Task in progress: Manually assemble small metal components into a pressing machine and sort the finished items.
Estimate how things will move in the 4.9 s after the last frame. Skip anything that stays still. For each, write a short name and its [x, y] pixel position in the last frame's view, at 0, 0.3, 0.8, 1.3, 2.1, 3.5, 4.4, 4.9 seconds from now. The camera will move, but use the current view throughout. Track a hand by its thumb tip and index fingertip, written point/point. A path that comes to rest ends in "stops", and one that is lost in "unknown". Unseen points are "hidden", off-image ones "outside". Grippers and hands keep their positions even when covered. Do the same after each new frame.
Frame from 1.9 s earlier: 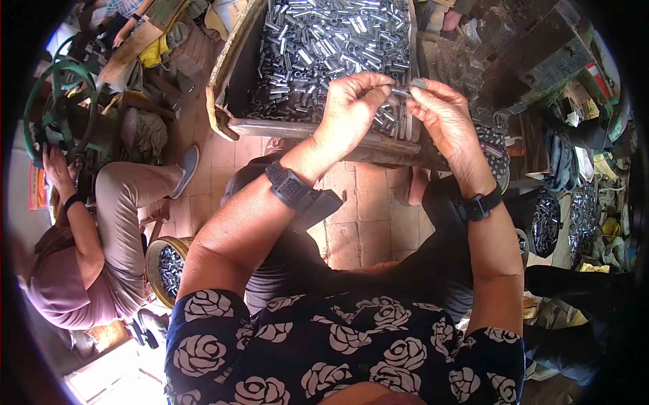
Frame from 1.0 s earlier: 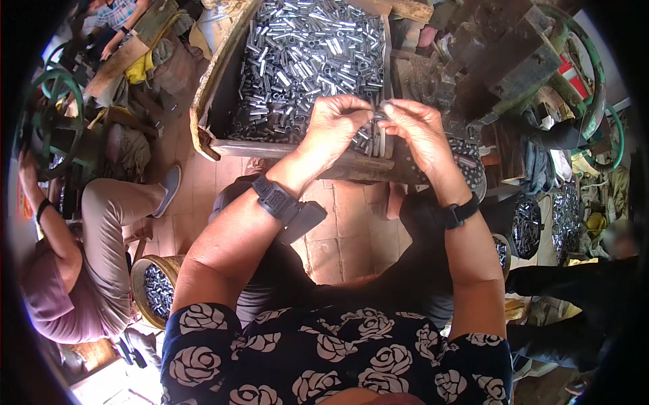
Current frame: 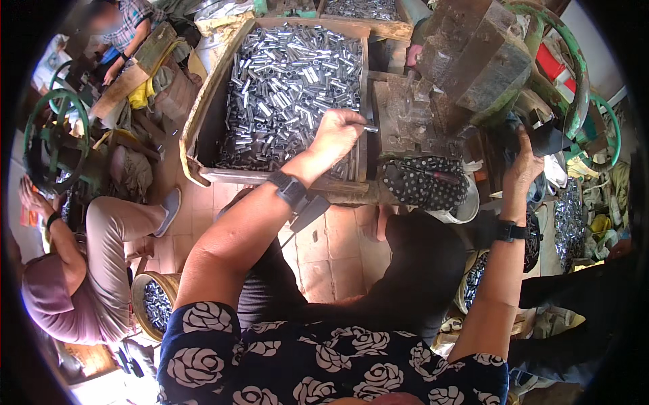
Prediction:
small silver metal tube: [370, 129] [389, 113] [400, 101] [402, 101] [387, 110] hidden hidden hidden
left hand: [362, 130]/[367, 126] [380, 114]/[383, 110] [397, 101]/[398, 97] [397, 103]/[396, 100] [381, 105]/[384, 103] [349, 108]/[350, 106] [285, 116]/[286, 113] [295, 146]/[297, 141]
right hand: [522, 130]/[532, 127] [530, 129]/[535, 126] [564, 96]/[561, 97] [539, 125]/[540, 125] [552, 110]/[550, 111] [504, 156]/[505, 146] [350, 154]/[342, 146] [348, 148]/[345, 140]

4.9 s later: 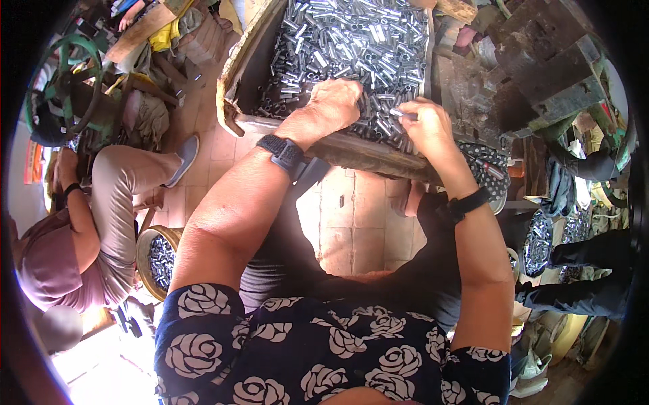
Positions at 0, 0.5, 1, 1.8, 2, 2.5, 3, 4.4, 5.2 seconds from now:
small silver metal tube: [400, 113] [395, 103] [408, 101] [415, 108] [416, 111] [391, 96] [390, 93] [403, 96] [402, 101]
left hand: [350, 104]/[352, 100] [383, 92]/[384, 90] [393, 92]/[396, 93] [411, 97]/[413, 101] [414, 103]/[413, 107] [366, 56]/[362, 71] [340, 51]/[349, 66] [386, 96]/[393, 93] [399, 93]/[399, 98]
right hand: [407, 118]/[405, 109] [405, 114]/[405, 102] [418, 110]/[417, 99] [426, 108]/[422, 101] [426, 108]/[422, 102] [402, 100]/[400, 91] [395, 102]/[396, 91] [413, 104]/[414, 92] [415, 107]/[417, 93]

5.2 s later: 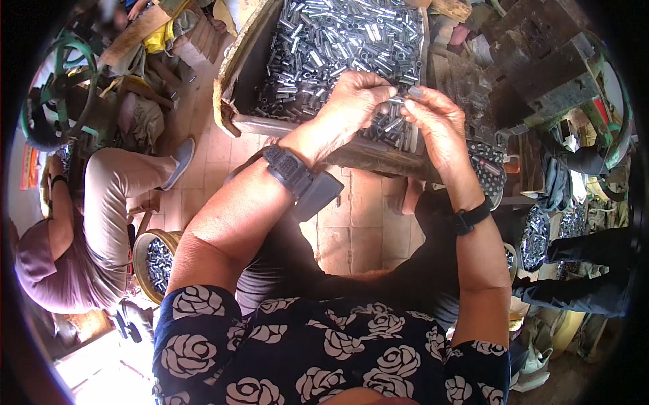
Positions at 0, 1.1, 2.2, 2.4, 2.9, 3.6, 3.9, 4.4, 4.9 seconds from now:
green press handwheel with black grip: [593, 107] [593, 107] [593, 107] [593, 107] [598, 114] [601, 112] [595, 110] [602, 125] [600, 124]
small silver metal tube: [399, 99] [419, 103] [421, 112] [417, 104] [419, 110] [451, 86] [456, 81] [458, 81] [442, 87]
left hand: [395, 92]/[395, 97] [415, 97]/[418, 97] [411, 111]/[416, 107] [405, 102]/[411, 96] [411, 104]/[416, 102] [437, 84]/[440, 83] [449, 79]/[452, 77] [454, 81]/[454, 79] [446, 85]/[438, 80]
right hand: [411, 105]/[413, 92] [430, 106]/[435, 101] [428, 119]/[428, 105] [512, 117]/[518, 108] [577, 159]/[588, 159] [591, 141]/[592, 141] [607, 129]/[604, 126] [571, 146]/[574, 145] [568, 143]/[572, 141]

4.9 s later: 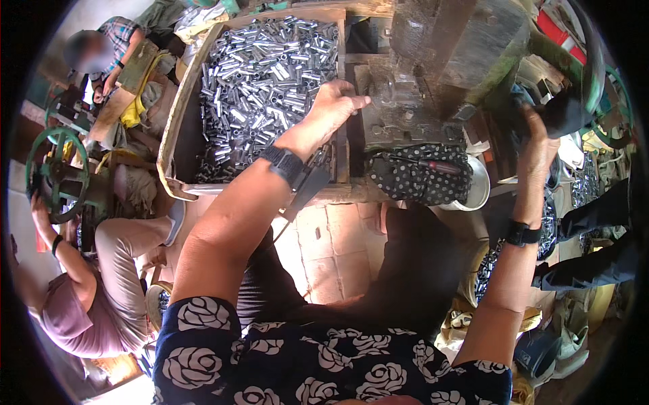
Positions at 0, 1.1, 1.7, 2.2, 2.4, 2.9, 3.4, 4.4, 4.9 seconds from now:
green press handwheel with black grip: [558, 61] [546, 62] [554, 53] [519, 41] stops
small silver metal tube: [363, 99] [386, 85] [381, 87] hidden hidden hidden hidden hidden hidden
small silver metal tube: hidden hidden hidden hidden hidden hidden [306, 143] [302, 136] [314, 130]
left hand: [365, 96]/[360, 93] [380, 83]/[382, 77] [375, 89]/[376, 85] [416, 368]/[423, 346] outside/[372, 389] [305, 207]/[313, 198] [269, 135]/[276, 128] [291, 134]/[298, 132] [291, 135]/[299, 131]
right hand: [531, 106]/[538, 101] [578, 55]/[571, 56] [557, 94]/[556, 93] [489, 152]/[486, 127] [356, 162]/[357, 135] [321, 145]/[316, 133] [316, 145]/[309, 138] [310, 144]/[310, 131] [314, 141]/[311, 119]

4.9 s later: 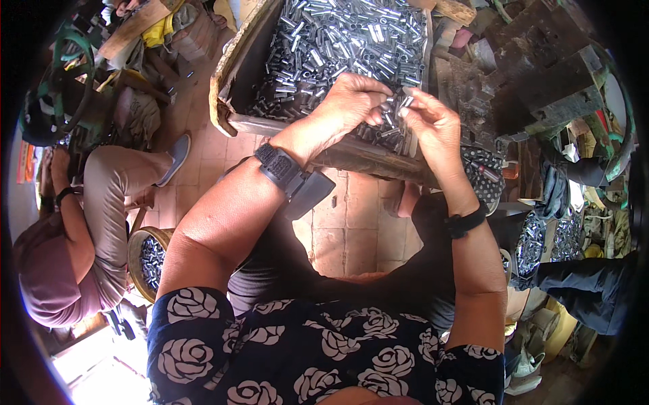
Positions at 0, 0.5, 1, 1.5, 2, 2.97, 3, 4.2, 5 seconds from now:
small silver metal tube: hidden hidden hidden hidden [391, 132] [399, 113] [398, 113] [408, 104] [409, 106]
left hand: [386, 98]/[391, 98] [393, 96]/[395, 94] [408, 109]/[408, 107] [390, 73]/[384, 85] [342, 52]/[349, 69] [380, 99]/[379, 96] [381, 97]/[381, 94] [393, 90]/[399, 93] [402, 98]/[405, 99]
right hand: [403, 112]/[406, 92] [421, 104]/[421, 99] [423, 112]/[421, 107] [408, 112]/[407, 109] [399, 135]/[396, 126] [404, 120]/[404, 110] [403, 120]/[404, 110] [424, 111]/[423, 102] [423, 111]/[425, 102]

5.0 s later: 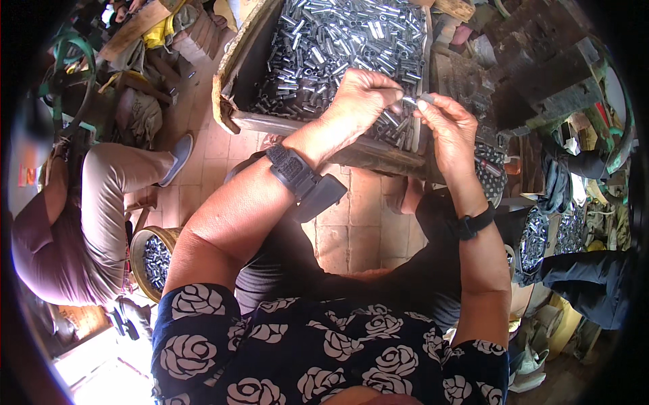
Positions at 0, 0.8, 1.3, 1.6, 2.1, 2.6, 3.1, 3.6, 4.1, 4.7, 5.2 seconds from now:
green press handwheel with black grip: [595, 115] [595, 115] [595, 115] [595, 115] [597, 116] [597, 113] [602, 122] [601, 125] [599, 123] [597, 131] [600, 129]
small silver metal tube: [410, 101] [418, 107] [415, 101] [417, 92] [418, 109] [456, 83] [465, 83] [459, 82] [439, 90] [466, 84] [463, 86]
left hand: [402, 93]/[406, 95] [416, 108]/[420, 111] [408, 103]/[413, 98] [409, 97]/[413, 95] [411, 102]/[413, 101] [448, 82]/[450, 81] [460, 83]/[461, 79] [457, 83]/[456, 83] [442, 79]/[445, 81] [459, 79]/[464, 78] [462, 81]/[462, 79]
right hand: [424, 106]/[426, 97] [432, 108]/[429, 101] [479, 104]/[482, 91] [588, 171]/[595, 155] [565, 145]/[573, 144] [591, 148]/[591, 148] [600, 144]/[598, 143] [587, 147]/[585, 149] [587, 145]/[586, 145] [610, 136]/[604, 140] [597, 148]/[594, 148]

